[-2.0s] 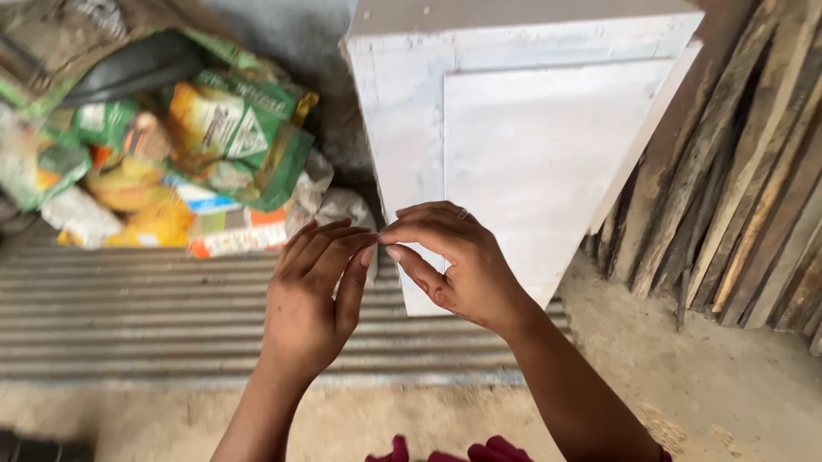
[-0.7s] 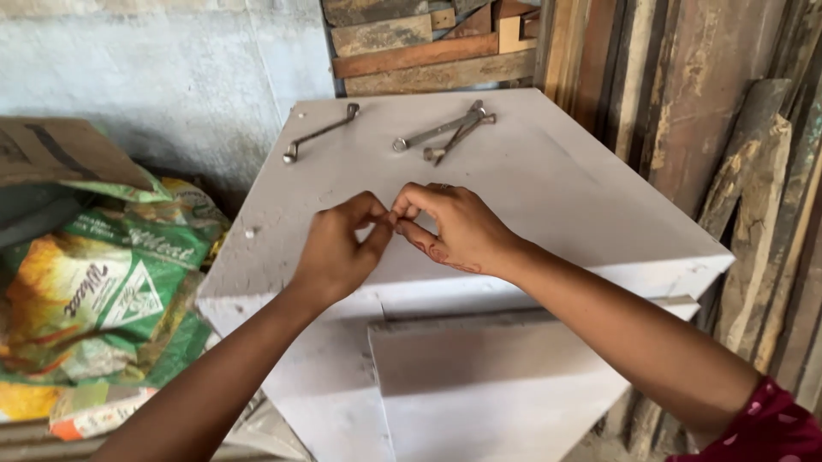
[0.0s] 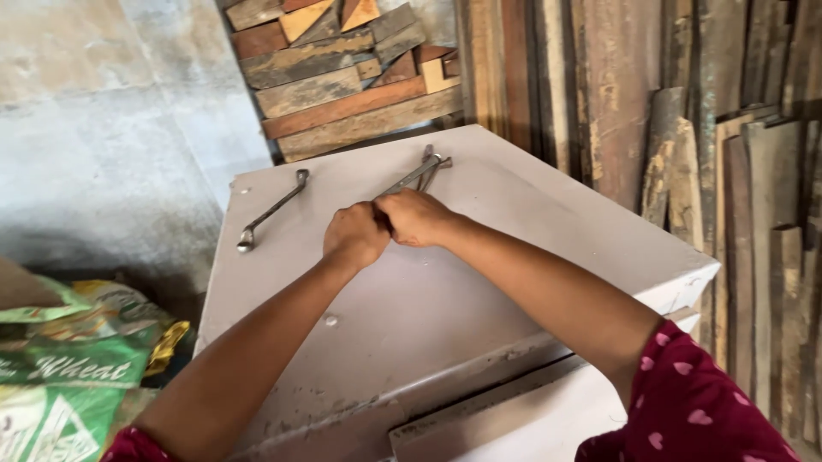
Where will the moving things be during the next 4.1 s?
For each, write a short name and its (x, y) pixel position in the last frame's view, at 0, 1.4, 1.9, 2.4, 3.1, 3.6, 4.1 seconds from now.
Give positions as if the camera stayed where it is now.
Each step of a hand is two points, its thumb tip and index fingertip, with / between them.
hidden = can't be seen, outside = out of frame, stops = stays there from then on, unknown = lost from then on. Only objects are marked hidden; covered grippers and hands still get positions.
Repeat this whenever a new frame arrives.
long silver double-ended ring spanner: (401, 184) (404, 179) (405, 178) (405, 187) (399, 192) (382, 204) (380, 203)
left hand: (384, 220)/(378, 223) (387, 223)/(380, 208) (395, 205)/(383, 207) (395, 198)/(380, 202) (383, 206)/(378, 197) (360, 226)/(362, 207) (364, 223)/(370, 201)
right hand: (399, 228)/(386, 220) (402, 227)/(401, 211) (397, 222)/(400, 206) (395, 228)/(395, 200) (390, 217)/(386, 192) (394, 226)/(395, 181) (396, 223)/(393, 186)

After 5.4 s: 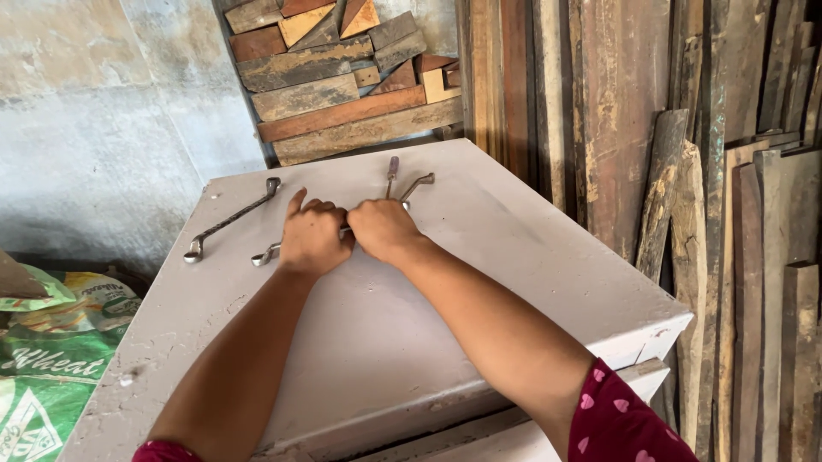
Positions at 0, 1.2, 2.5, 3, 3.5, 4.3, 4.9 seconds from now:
long silver double-ended ring spanner: (334, 232) (365, 218) (386, 311) outside outside hidden hidden
left hand: (345, 233)/(343, 224) (373, 225)/(355, 222) (407, 336)/(363, 312) outside/(432, 454) outside unknown
right hand: (371, 232)/(368, 231) (389, 241)/(387, 222) (406, 340)/(430, 319) outside outside unknown

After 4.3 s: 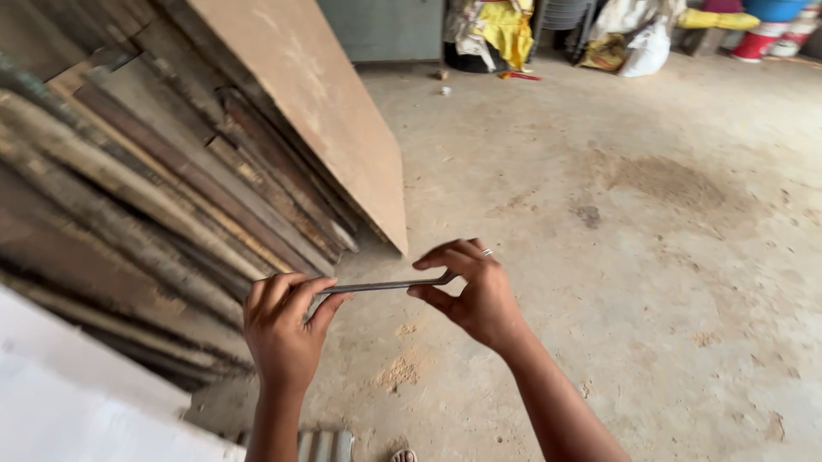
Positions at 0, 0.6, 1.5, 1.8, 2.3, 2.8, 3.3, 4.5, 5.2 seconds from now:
long silver double-ended ring spanner: (370, 286) (401, 181) (529, 137) (600, 123) (645, 137) (668, 88) (712, 63) (794, 59) outside
left hand: (347, 299)/(328, 283) (365, 193)/(349, 180) (493, 144)/(502, 125) (545, 126)/(546, 100) (565, 113)/(573, 121) (634, 95)/(628, 92) (687, 59)/(676, 58) (743, 50)/(741, 50) (780, 33)/(780, 34)
right hand: (414, 291)/(420, 268) (460, 156)/(458, 147) (608, 130)/(607, 109) (685, 115)/(686, 96) (737, 115)/(725, 105) (753, 70)/(744, 67) (804, 60)/(790, 57) outside outside

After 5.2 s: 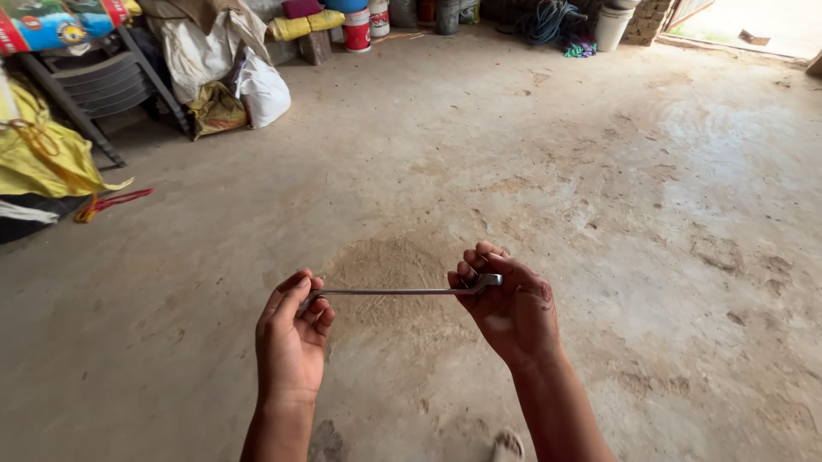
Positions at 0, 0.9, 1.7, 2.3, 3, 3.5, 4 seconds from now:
long silver double-ended ring spanner: (396, 291) (498, 166) (458, 86) (441, 64) (461, 35) (451, 5) outside
left hand: (301, 283)/(304, 273) (429, 165)/(430, 164) (408, 80)/(410, 81) (402, 65)/(402, 61) (432, 47)/(424, 40) (424, 7)/(417, 7) outside
right hand: (497, 255)/(483, 245) (566, 137)/(555, 133) (509, 70)/(503, 66) (484, 52)/(481, 47) (496, 19)/(494, 16) outside outside

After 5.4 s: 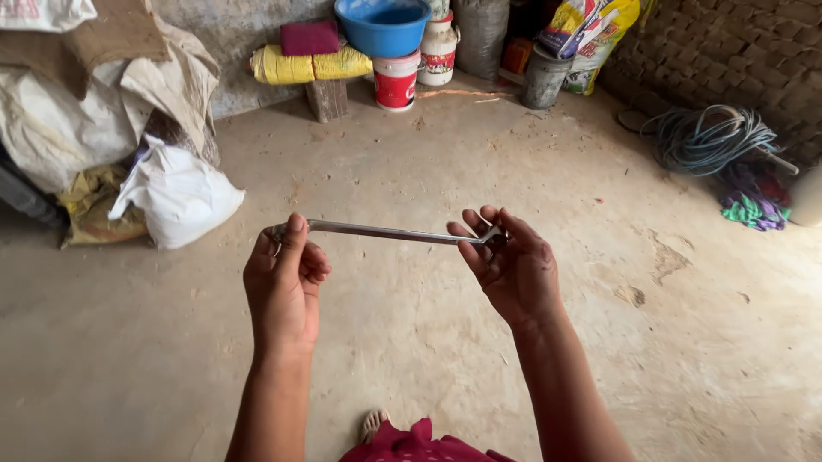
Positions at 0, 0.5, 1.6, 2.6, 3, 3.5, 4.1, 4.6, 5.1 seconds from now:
long silver double-ended ring spanner: (385, 234) (390, 143) (489, 65) outside outside outside outside outside outside
left hand: (295, 224)/(299, 237) (304, 120)/(317, 131) (433, 62)/(433, 74) outside outside outside outside outside outside
right hand: (509, 213)/(487, 215) (482, 145)/(467, 141) (556, 47)/(541, 50) outside outside outside outside outside outside

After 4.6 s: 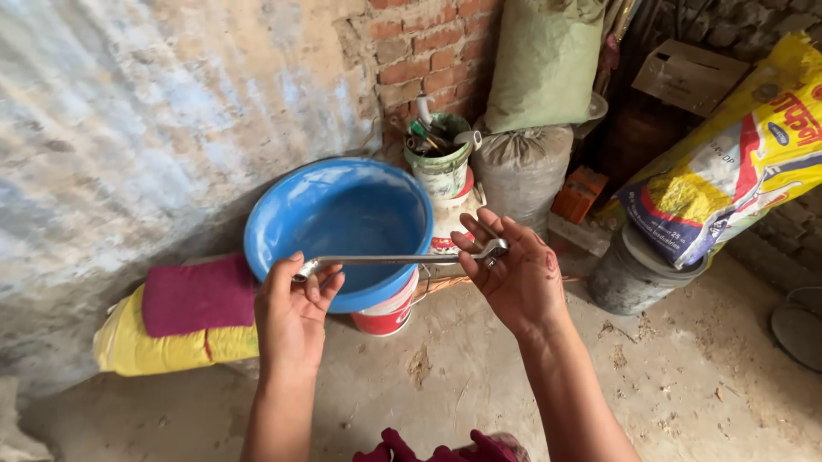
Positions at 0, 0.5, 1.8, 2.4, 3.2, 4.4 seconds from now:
long silver double-ended ring spanner: (398, 259) (441, 137) (413, 65) (394, 77) (398, 115) (409, 131)
left hand: (294, 255)/(303, 273) (363, 148)/(369, 148) (364, 67)/(369, 63) (351, 68)/(357, 66) (378, 99)/(378, 100) (401, 127)/(399, 131)
right hand: (510, 220)/(482, 215) (523, 104)/(499, 100) (468, 52)/(462, 55) (438, 70)/(432, 75) (421, 120)/(415, 124) (405, 117)/(401, 123)

